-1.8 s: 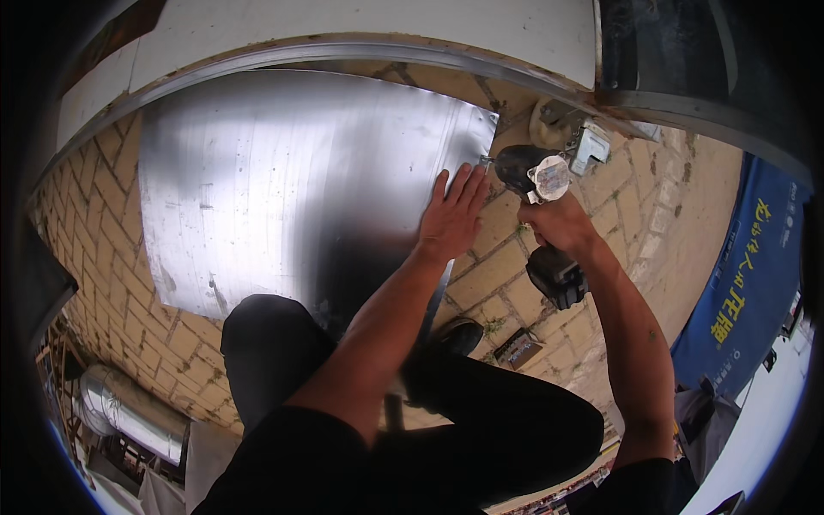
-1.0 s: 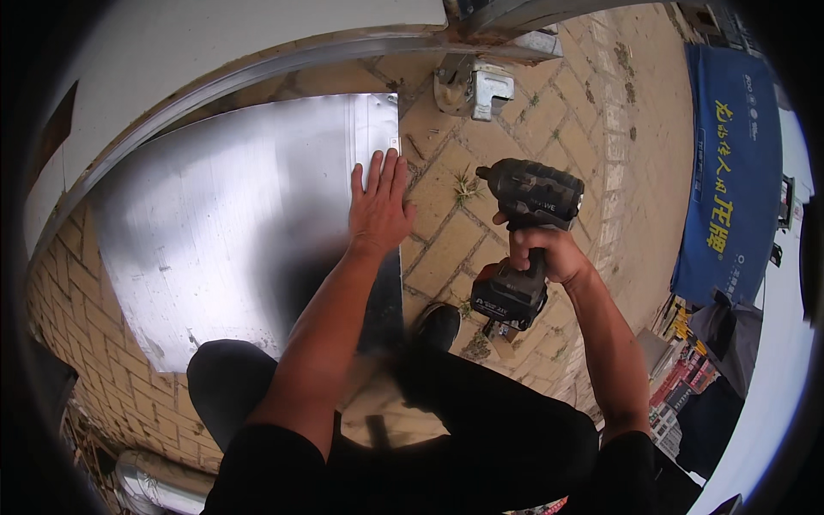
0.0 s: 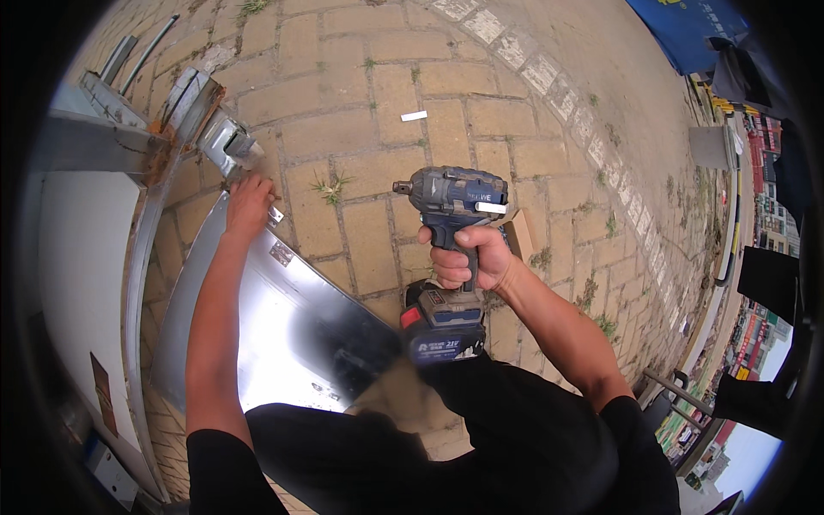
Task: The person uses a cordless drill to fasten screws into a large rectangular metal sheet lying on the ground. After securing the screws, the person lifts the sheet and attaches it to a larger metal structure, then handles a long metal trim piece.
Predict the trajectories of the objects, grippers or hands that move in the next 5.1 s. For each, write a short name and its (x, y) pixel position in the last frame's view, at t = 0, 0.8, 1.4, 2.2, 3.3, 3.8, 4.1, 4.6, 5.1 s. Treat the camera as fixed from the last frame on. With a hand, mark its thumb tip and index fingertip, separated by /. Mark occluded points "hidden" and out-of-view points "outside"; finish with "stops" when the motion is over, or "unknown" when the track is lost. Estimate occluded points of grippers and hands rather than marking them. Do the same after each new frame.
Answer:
cordless impact drill: (455, 221) (438, 239) (427, 236) (466, 241) (450, 248) (449, 257) (451, 256) (460, 256) (451, 255)
screwdriver bit: (304, 204) (352, 214) (342, 225) (397, 211) (362, 227) (357, 233) (366, 241) (393, 240) (380, 239)
small metal hinge: (274, 215) (274, 215) (274, 215) (274, 215) (274, 215) (274, 215) (274, 215) (272, 211) (256, 213)
small silver screw: hidden hidden hidden hidden (335, 227) (337, 235) (344, 249) (371, 242) (356, 240)
left hand: (270, 195)/(270, 190) (350, 220)/(352, 209) (346, 235)/(343, 223) (266, 182)/(262, 174) (326, 229)/(331, 218) (328, 237)/(331, 226) (343, 260)/(341, 238) (274, 221)/(258, 201) (255, 210)/(251, 212)
right hand: (464, 234)/(422, 239) (445, 268)/(404, 268) (433, 267)/(395, 268) (465, 267)/(430, 256) (457, 284)/(411, 277) (442, 301)/(404, 281) (456, 296)/(412, 290) (485, 286)/(433, 290) (469, 286)/(423, 286)

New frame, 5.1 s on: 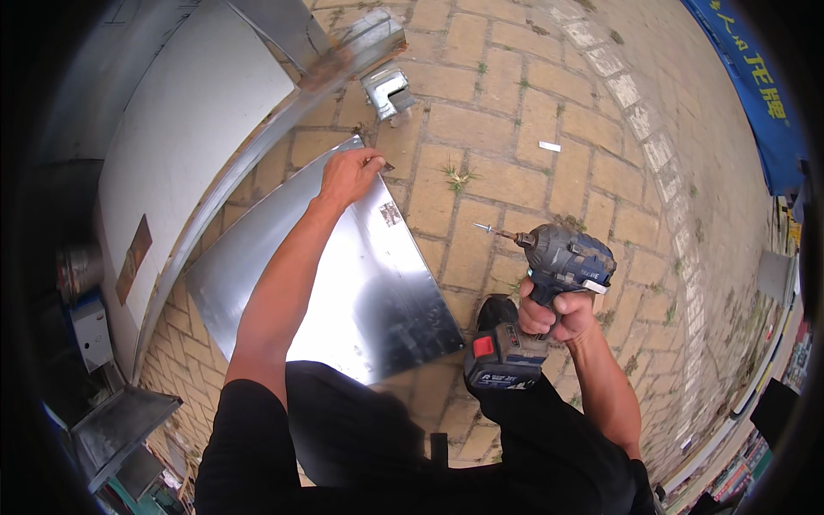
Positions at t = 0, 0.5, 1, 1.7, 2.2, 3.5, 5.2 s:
cordless impact drill: (560, 273) (527, 239) (488, 192) (436, 170) (429, 169) (417, 170) (458, 192)
screwdriver bit: (505, 234) (463, 205) (426, 163) (387, 162) (383, 163) hidden hidden
small silver screw: (484, 227) (443, 200) (407, 161) (376, 165) (375, 165) hidden hidden
left hand: (379, 165)/(374, 165) (375, 172)/(375, 161) (409, 205)/(385, 182) (428, 207)/(396, 182) (427, 208)/(398, 181) (379, 123)/(393, 118) (367, 122)/(369, 115)
right hand: (566, 305)/(524, 291) (531, 270)/(492, 260) (478, 217)/(459, 210) (428, 190)/(425, 192) (419, 192)/(416, 192) (399, 179)/(407, 178) (389, 171)/(401, 173)

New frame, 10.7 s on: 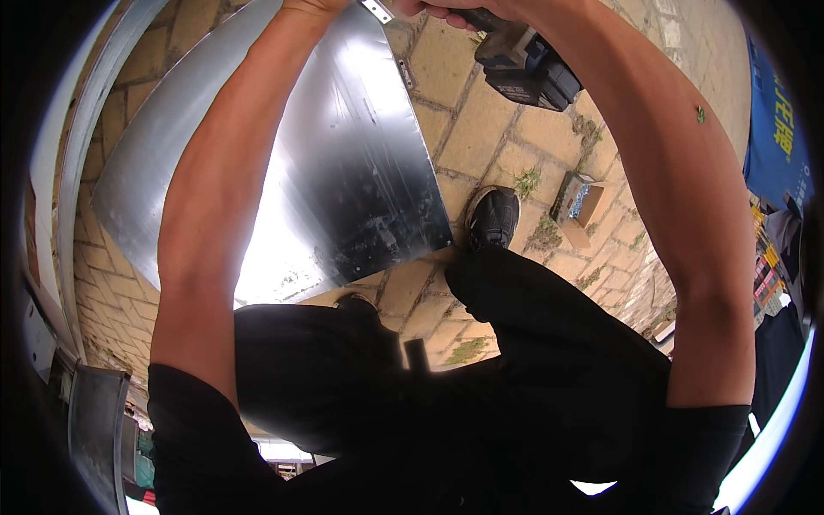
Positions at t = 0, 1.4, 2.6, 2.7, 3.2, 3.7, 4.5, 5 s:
cordless impact drill: (524, 62) (588, 157) (632, 246) (648, 289) (609, 315) (574, 237) (597, 309) (595, 294)
small metal hinge: (407, 73) (407, 73) hidden hidden (476, 113) (451, 217) (457, 231) (457, 231)
left hand: outside (385, 20)/outside (394, 72)/(393, 55) (397, 64)/(392, 52) (467, 109)/(446, 115) (432, 209)/(445, 197) (566, 198)/(565, 194) (572, 203)/(576, 197)
right hand: (409, 8)/(427, 13) (553, 179)/(547, 154) (599, 254)/(606, 225) (621, 285)/(628, 262) (585, 314)/(594, 295) (544, 247)/(546, 227) (576, 303)/(583, 285) (564, 289)/(571, 268)

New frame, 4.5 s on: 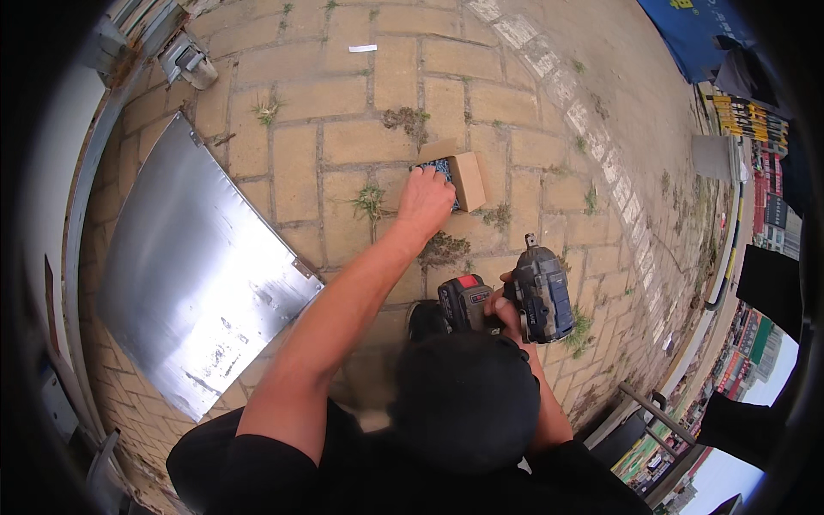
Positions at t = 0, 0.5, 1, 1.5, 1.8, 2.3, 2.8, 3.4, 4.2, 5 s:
cordless impact drill: (534, 296) (516, 278) (420, 273) (441, 266) (457, 268) (453, 266) (406, 260) (418, 270) stops
screwdriver bit: (223, 139) (223, 139) (223, 139) (223, 139) (231, 136) (268, 134) (291, 234) (308, 245) (326, 220) (325, 225)
small silver screw: hidden hidden (331, 211) hidden hidden hidden hidden hidden (297, 208) (305, 218)
left hand: (442, 198)/(442, 195) (446, 198)/(448, 190) (320, 214)/(326, 201) (281, 221)/(279, 210) (234, 147)/(234, 136) (261, 148)/(266, 149) (289, 229)/(296, 221) (303, 236)/(317, 217) (293, 210)/(299, 205) (298, 215)/(302, 210)
right hand: (495, 301)/(502, 277) (467, 290)/(470, 264) (391, 296)/(385, 269) (407, 293)/(405, 269) (425, 292)/(425, 266) (422, 295)/(415, 273) (383, 306)/(362, 277) (393, 315)/(374, 281) (392, 295)/(389, 294) (392, 303)/(380, 273)

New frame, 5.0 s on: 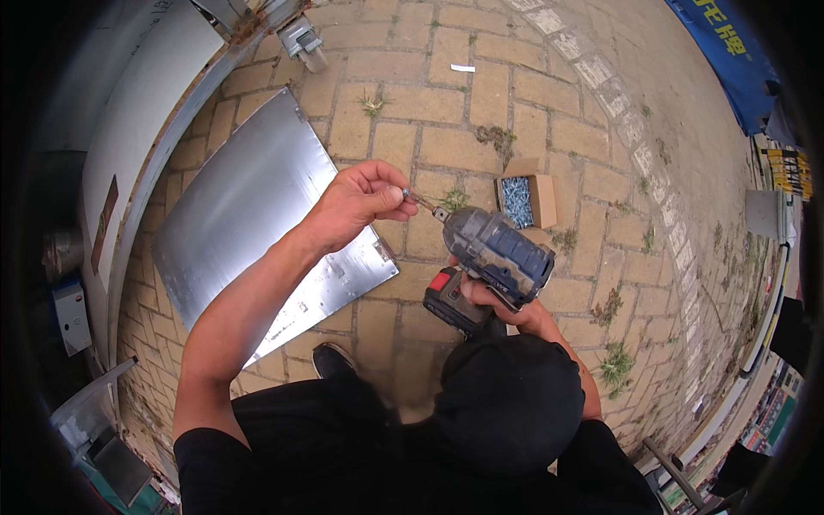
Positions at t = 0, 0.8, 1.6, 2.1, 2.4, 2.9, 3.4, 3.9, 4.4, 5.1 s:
cordless impact drill: (494, 260) (492, 266) (436, 288) (435, 284) (469, 271) (510, 252) (503, 262) (471, 264) (458, 265) (454, 264)
screwdriver bit: (422, 202) (421, 211) (380, 258) (379, 256) (399, 245) (435, 215) (435, 224) (395, 241) (387, 245) (383, 247)
small metal hinge: (382, 250) (382, 250) (382, 250) (382, 250) (382, 250) (393, 242) (402, 235) (384, 254) stops
small silver screw: (406, 193) (414, 201) hidden hidden hidden (433, 213) (433, 222) (399, 241) (395, 244) (392, 245)
rectangular shiny metal sheet: (264, 221) (264, 221) (264, 221) (260, 246) stops
left hand: (401, 188)/(404, 186) (409, 196)/(412, 197) (393, 258)/(386, 254) (394, 256)/(389, 256) (407, 249)/(401, 249) (405, 241)/(391, 231) (392, 237)/(388, 231) (379, 254)/(373, 252) (391, 265)/(385, 252) (422, 286)/(392, 257)
right hand: (464, 290)/(458, 262) (463, 290)/(460, 268) (446, 303)/(445, 279) (443, 301)/(445, 275) (464, 295)/(462, 272) (490, 284)/(480, 264) (484, 288)/(474, 269) (464, 296)/(454, 280) (451, 300)/(439, 273) (448, 298)/(438, 272)

